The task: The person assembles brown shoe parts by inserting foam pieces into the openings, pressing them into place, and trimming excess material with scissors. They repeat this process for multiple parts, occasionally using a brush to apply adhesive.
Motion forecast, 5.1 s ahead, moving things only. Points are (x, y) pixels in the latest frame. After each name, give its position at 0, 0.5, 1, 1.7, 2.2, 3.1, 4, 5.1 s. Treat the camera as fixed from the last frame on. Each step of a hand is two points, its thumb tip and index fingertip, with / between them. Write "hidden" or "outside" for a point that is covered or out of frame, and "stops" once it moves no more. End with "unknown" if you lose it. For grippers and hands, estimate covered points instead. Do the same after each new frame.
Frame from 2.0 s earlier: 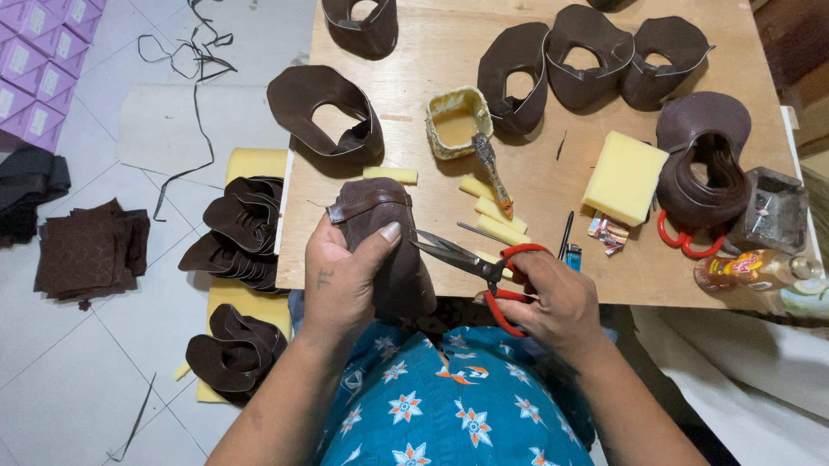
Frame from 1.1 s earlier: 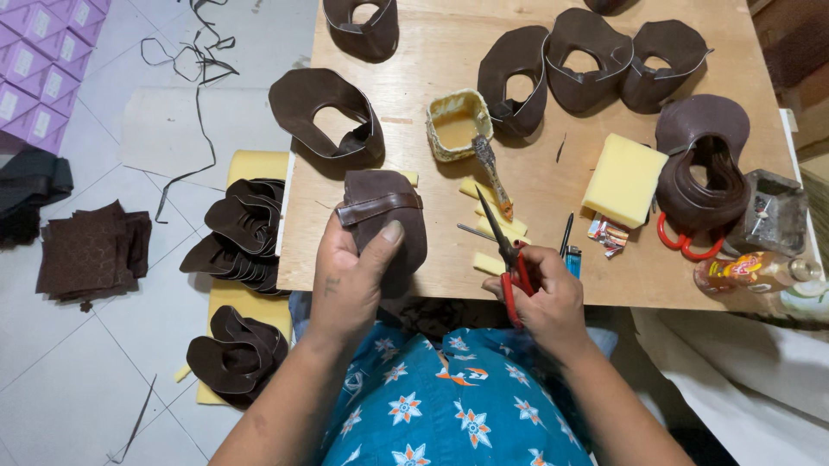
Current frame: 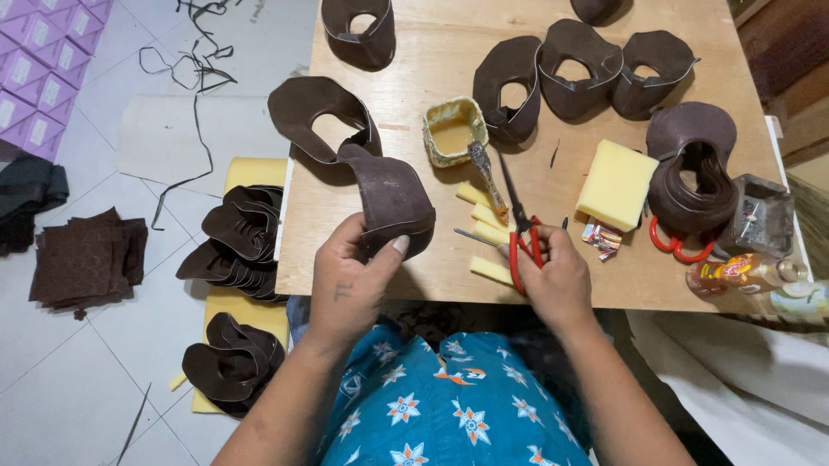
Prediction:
red-handled scissors: (522, 227) (547, 232) stops
brown leather shoe upper: (391, 203) (391, 204) (448, 227) (445, 266) (445, 235) (445, 347) (471, 277) (386, 322)
left hand: (404, 242)/(406, 219) (408, 258)/(413, 231) (418, 260)/(439, 236) (450, 282)/(454, 261) (446, 275)/(437, 242) (442, 264)/(446, 249) (433, 271)/(434, 257) (414, 265)/(418, 252)
right hand: (511, 253)/(535, 240) (545, 253)/(567, 238) (467, 301)/(467, 282) (481, 280)/(475, 280) (477, 302)/(480, 278) (467, 287)/(467, 265) (461, 268)/(450, 251) (432, 271)/(434, 269)

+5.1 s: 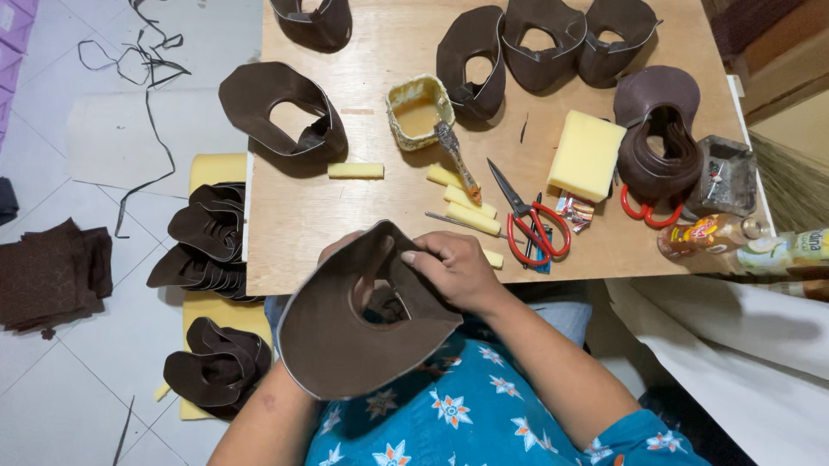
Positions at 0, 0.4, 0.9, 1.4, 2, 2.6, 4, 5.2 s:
brown leather shoe upper: (367, 313) (361, 303) (429, 183) (404, 235) (376, 204) (394, 214) (347, 276) (344, 281)
left hand: (389, 253)/(393, 239) (385, 261)/(388, 238) (405, 238)/(394, 223) (382, 217)/(368, 202) (370, 220)/(382, 223) (388, 236)/(402, 237) (398, 229)/(404, 235) (411, 247)/(405, 255)
right hand: (409, 258)/(411, 255) (406, 255)/(417, 259) (432, 204)/(423, 202) (437, 233)/(429, 224) (417, 214)/(423, 200) (414, 220)/(414, 199) (413, 249)/(415, 239) (417, 244)/(419, 244)

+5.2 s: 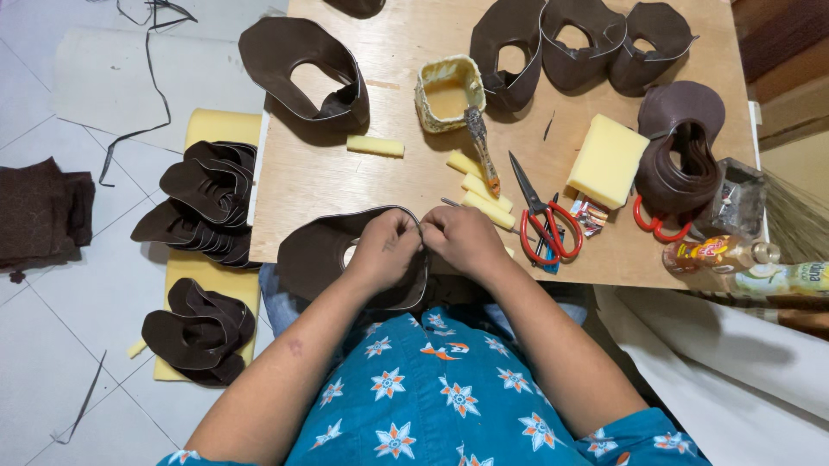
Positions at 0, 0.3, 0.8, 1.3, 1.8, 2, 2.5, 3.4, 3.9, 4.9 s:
brown leather shoe upper: (347, 259) (349, 258) (349, 259) (354, 258) (354, 255) (357, 257) (360, 254) stops
thin metal stick tool: (452, 203) (452, 203) (452, 203) (452, 203) (466, 203) (489, 161) (475, 217) (481, 220) (480, 225) (488, 230)
right hand: (426, 230)/(427, 230) (429, 226)/(432, 227) (421, 224)/(427, 221) (492, 232)/(490, 227) (481, 216)/(485, 210) (484, 205)/(489, 192) (459, 228)/(461, 219) (464, 229)/(464, 221) stops

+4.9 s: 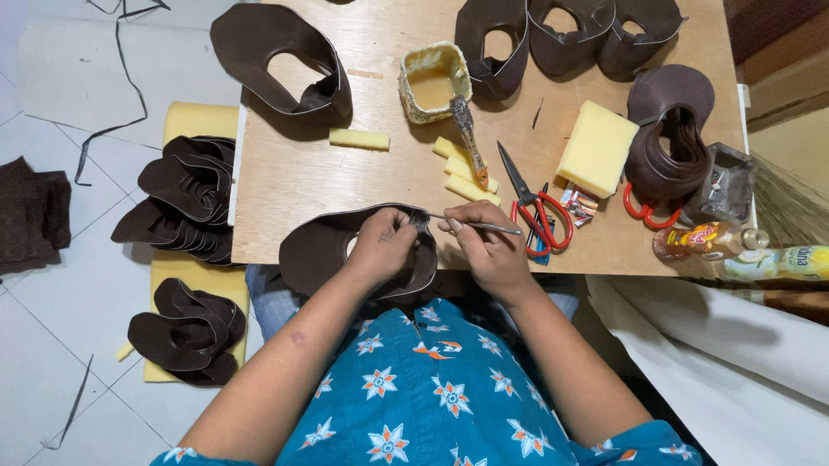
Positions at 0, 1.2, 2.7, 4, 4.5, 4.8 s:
brown leather shoe upper: (354, 252) (354, 250) (409, 141) (429, 195) (443, 191) (434, 205)
thin metal stick tool: (477, 225) (457, 219) (496, 236) stops
left hand: (413, 228)/(409, 234) (417, 226)/(412, 228) (465, 269)/(444, 270) (385, 209)/(378, 192) (386, 211)/(386, 189) (385, 211)/(376, 189)
right hand: (457, 226)/(449, 217) (438, 220)/(432, 211) (445, 183)/(454, 168) (432, 193)/(416, 184) (426, 203)/(417, 201) (432, 212)/(412, 210)

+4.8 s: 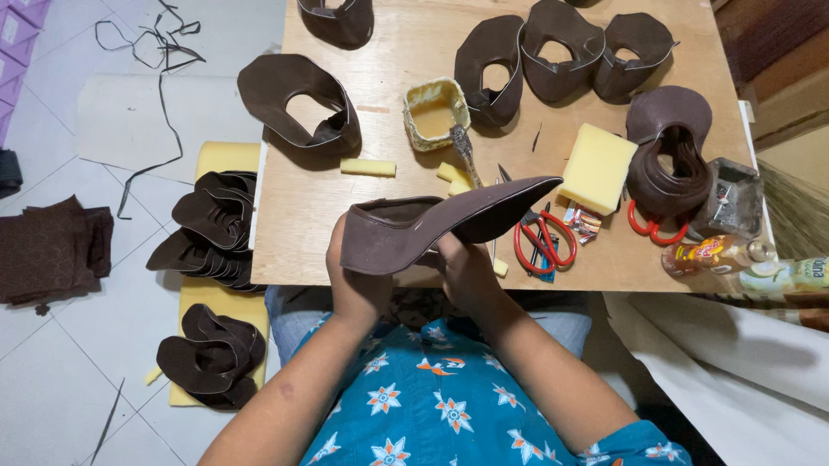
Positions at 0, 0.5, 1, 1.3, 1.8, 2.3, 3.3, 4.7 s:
brown leather shoe upper: (438, 225) (430, 224) (418, 213) (417, 208) (446, 200) (432, 192) (359, 267) (365, 272)
thin metal stick tool: (494, 251) (494, 251) (494, 251) (494, 251) (494, 251) (494, 251) (494, 251) (491, 201)
left hand: (390, 232)/(382, 211) (392, 234)/(383, 214) (393, 228)/(389, 220) (386, 224)/(391, 215) (400, 236)/(394, 222) (399, 236)/(409, 244) (415, 235)/(421, 239) (412, 227)/(418, 235)
right hand: (436, 232)/(418, 230) (438, 226)/(423, 222) (422, 237)/(414, 231) (423, 236)/(421, 234) (425, 226)/(426, 204) (450, 209)/(442, 211) (433, 240)/(430, 240) (483, 209)/(508, 191)

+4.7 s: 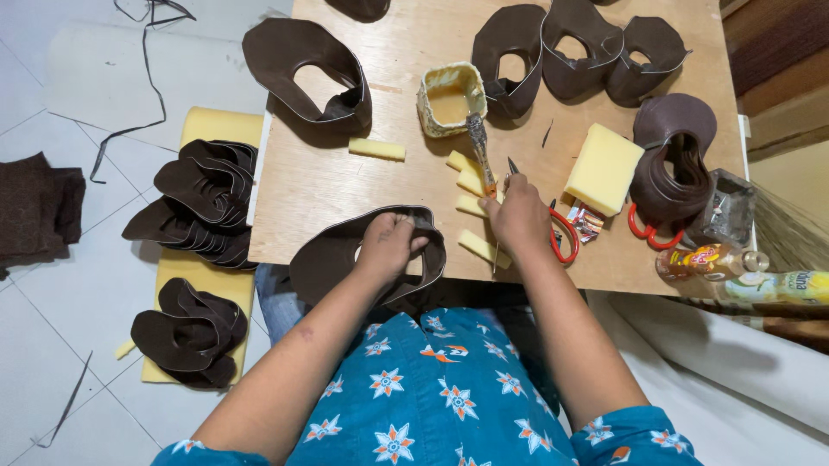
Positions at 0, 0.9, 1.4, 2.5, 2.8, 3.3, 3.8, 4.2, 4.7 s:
thin metal stick tool: (500, 194) (458, 201) (459, 212) (452, 209) (449, 205) (452, 211) (449, 219) (459, 216) (459, 224)
left hand: (414, 214)/(419, 223) (408, 220)/(404, 232) (410, 221)/(407, 232) (411, 220)/(399, 229) (412, 220)/(401, 230) (411, 220)/(403, 234) (414, 218)/(404, 230) stops
right hand: (485, 202)/(511, 185) (451, 202)/(459, 199) (448, 219)/(449, 213) (444, 217)/(447, 210) (441, 214)/(443, 209) (446, 220)/(447, 208) (439, 227)/(440, 216) (448, 222)/(449, 215) (442, 230)/(446, 217)

